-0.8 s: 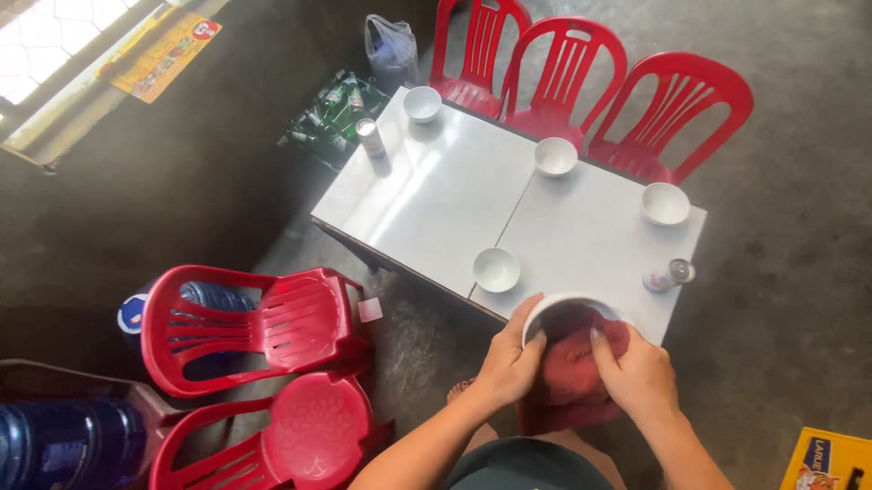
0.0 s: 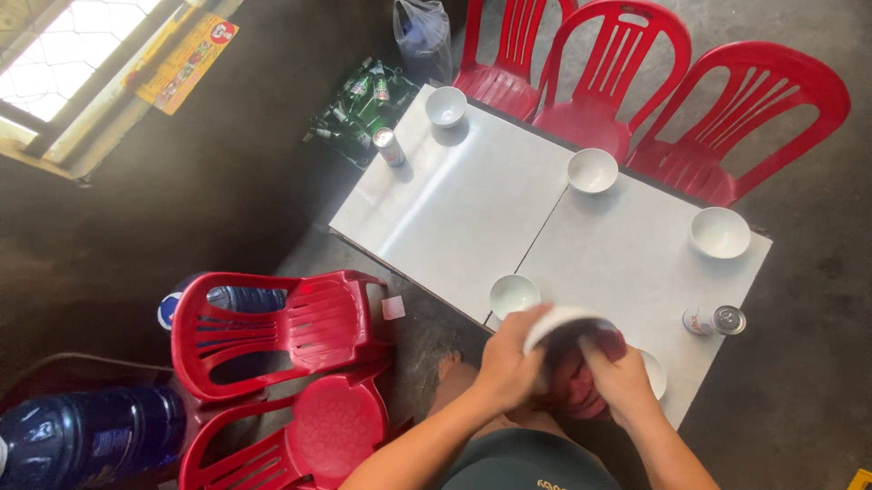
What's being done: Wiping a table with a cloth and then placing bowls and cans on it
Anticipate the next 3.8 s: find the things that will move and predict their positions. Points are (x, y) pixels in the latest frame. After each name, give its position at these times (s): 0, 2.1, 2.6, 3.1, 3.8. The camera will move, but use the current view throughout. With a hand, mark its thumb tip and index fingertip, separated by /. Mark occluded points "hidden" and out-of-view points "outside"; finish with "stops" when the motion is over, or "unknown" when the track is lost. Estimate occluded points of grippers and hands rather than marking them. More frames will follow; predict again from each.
red cloth: (583, 374) outside outside outside outside
right hand: (584, 344)/(580, 347) outside outside outside outside

